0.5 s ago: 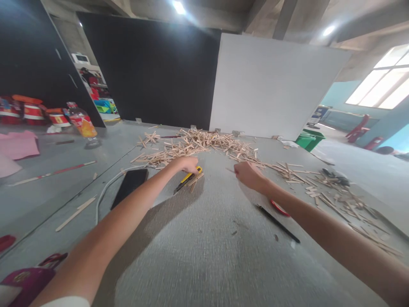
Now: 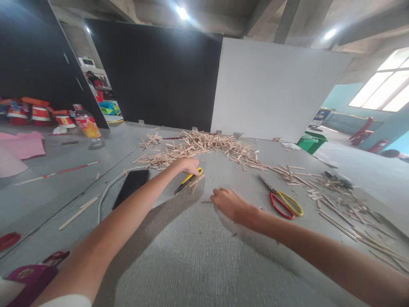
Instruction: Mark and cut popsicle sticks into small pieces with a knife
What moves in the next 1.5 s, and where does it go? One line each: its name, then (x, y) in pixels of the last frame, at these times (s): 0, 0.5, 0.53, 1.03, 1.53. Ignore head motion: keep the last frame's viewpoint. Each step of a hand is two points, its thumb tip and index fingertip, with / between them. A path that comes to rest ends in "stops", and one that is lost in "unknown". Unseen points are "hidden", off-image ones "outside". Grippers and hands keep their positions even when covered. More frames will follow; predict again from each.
yellow utility knife: (189, 180) (194, 187) (196, 186) (222, 199) (227, 199)
short popsicle stick piece: (207, 202) (224, 165) (225, 164) hidden hidden
flat wooden popsicle stick: hidden hidden hidden (239, 170) (242, 181)
left hand: (199, 176)/(197, 172) (209, 178)/(206, 175) (212, 177)/(209, 175) (250, 167)/(275, 157) (254, 177)/(292, 164)
right hand: (216, 204)/(217, 208) (225, 170)/(226, 167) (226, 171)/(227, 168) (263, 184)/(254, 185) (278, 200)/(284, 203)

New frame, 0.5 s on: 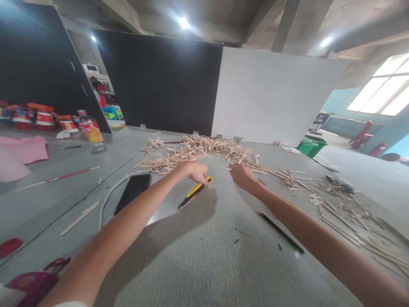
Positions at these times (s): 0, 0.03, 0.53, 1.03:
yellow utility knife: (196, 191) (197, 191) (225, 205) (230, 205)
flat wooden popsicle stick: hidden hidden (241, 176) (244, 187)
left hand: (211, 182)/(208, 180) (213, 181)/(210, 180) (252, 174)/(276, 163) (256, 184)/(292, 170)
right hand: (226, 174)/(227, 171) (227, 175)/(228, 173) (264, 189)/(255, 190) (280, 204)/(286, 208)

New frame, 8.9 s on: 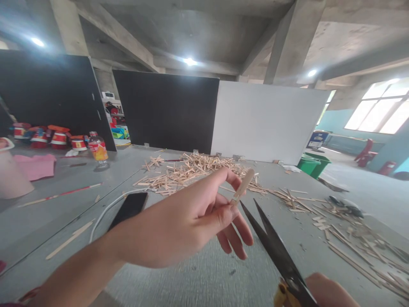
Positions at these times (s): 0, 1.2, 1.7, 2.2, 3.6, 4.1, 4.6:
scissors with red and yellow handles: (285, 266) hidden (265, 272) (279, 251) (284, 233) stops
flat wooden popsicle stick: (242, 188) (225, 168) (200, 174) hidden hidden hidden hidden
notched popsicle stick piece: hidden hidden hidden hidden (233, 221) (233, 225) (235, 230)
left hand: (248, 204)/(247, 205) (226, 179)/(226, 182) (202, 182)/(199, 181) (201, 205)/(199, 200) (242, 230)/(241, 231) (245, 231)/(238, 241) (245, 233)/(237, 241)

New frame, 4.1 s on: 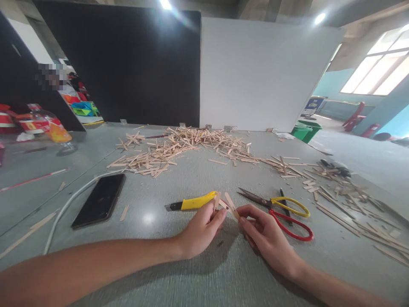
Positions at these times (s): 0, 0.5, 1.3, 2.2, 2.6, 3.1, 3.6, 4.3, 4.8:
notched popsicle stick piece: (232, 206) (231, 208) (231, 205) (239, 203) (237, 204) (238, 205) (237, 199) stops
notched popsicle stick piece: (223, 205) (222, 203) (225, 206) (235, 224) stops
notched popsicle stick piece: (217, 202) (219, 207) (216, 216) (220, 209) (218, 207) (223, 202) (231, 207) stops
left hand: (229, 208)/(223, 218) (230, 209)/(221, 219) (235, 215)/(223, 226) (233, 214)/(225, 216) (220, 207)/(225, 209) (223, 205)/(225, 200) (228, 210)/(228, 207) (225, 216)/(231, 205) (228, 214)/(232, 205)
right hand: (237, 216)/(235, 221) (235, 219)/(236, 226) (235, 217)/(242, 235) (245, 209)/(243, 215) stops

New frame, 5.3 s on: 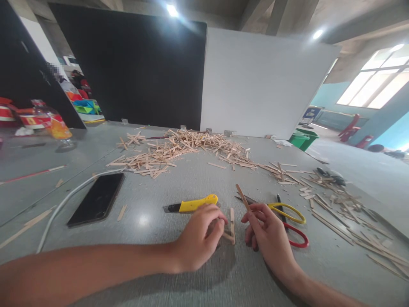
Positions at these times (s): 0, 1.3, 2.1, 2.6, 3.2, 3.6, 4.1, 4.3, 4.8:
notched popsicle stick piece: (243, 199) (239, 215) (236, 221) (237, 219) (237, 220) (231, 225) (229, 219) (226, 220) (232, 219)
notched popsicle stick piece: (233, 226) (218, 201) (231, 207) (232, 208) (233, 210) (238, 222) (229, 212) (232, 215) (224, 208)
left hand: (224, 220)/(230, 229) (225, 214)/(219, 214) (225, 222)/(234, 207) (226, 219)/(235, 210) (230, 220)/(236, 215) (235, 229)/(240, 224) (231, 218)/(230, 219) (234, 221)/(233, 223) (229, 215)/(229, 215)
right hand: (245, 208)/(248, 213) (241, 220)/(244, 230) (240, 223)/(244, 232) (244, 221)/(246, 229) (243, 221)/(239, 230) (239, 227)/(236, 237) (241, 220)/(238, 231) (238, 223)/(236, 236) (239, 225)/(237, 222)

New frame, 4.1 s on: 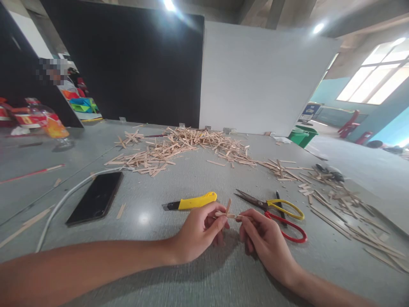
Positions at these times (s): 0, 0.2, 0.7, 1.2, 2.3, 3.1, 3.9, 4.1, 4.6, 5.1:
notched popsicle stick piece: (228, 216) (225, 217) (231, 216) (222, 209) (229, 224) (228, 225) (230, 227) (228, 229) (233, 209) (233, 211)
notched popsicle stick piece: (228, 209) (231, 212) (223, 205) (218, 197) (230, 209) (232, 210) (235, 214) (236, 218) (235, 219) (237, 222)
notched popsicle stick piece: (220, 242) (220, 242) (220, 242) (222, 234) (233, 200) (234, 204) (225, 208) (226, 209) stops
left hand: (230, 215)/(228, 216) (233, 218)/(232, 220) (228, 212)/(228, 212) (220, 203)/(222, 206) (225, 216)/(233, 219) (227, 215)/(233, 223) (227, 214)/(228, 206) (224, 213)/(225, 204) (231, 230)/(234, 222) (233, 231)/(236, 216)
right hand: (240, 216)/(237, 227) (237, 219)/(235, 233) (237, 222)/(235, 218) (231, 233)/(227, 241) (250, 210)/(243, 210) (249, 210)/(244, 214) (236, 217)/(232, 222) (234, 219)/(234, 231) (235, 218)/(234, 229) (233, 219)/(227, 226)

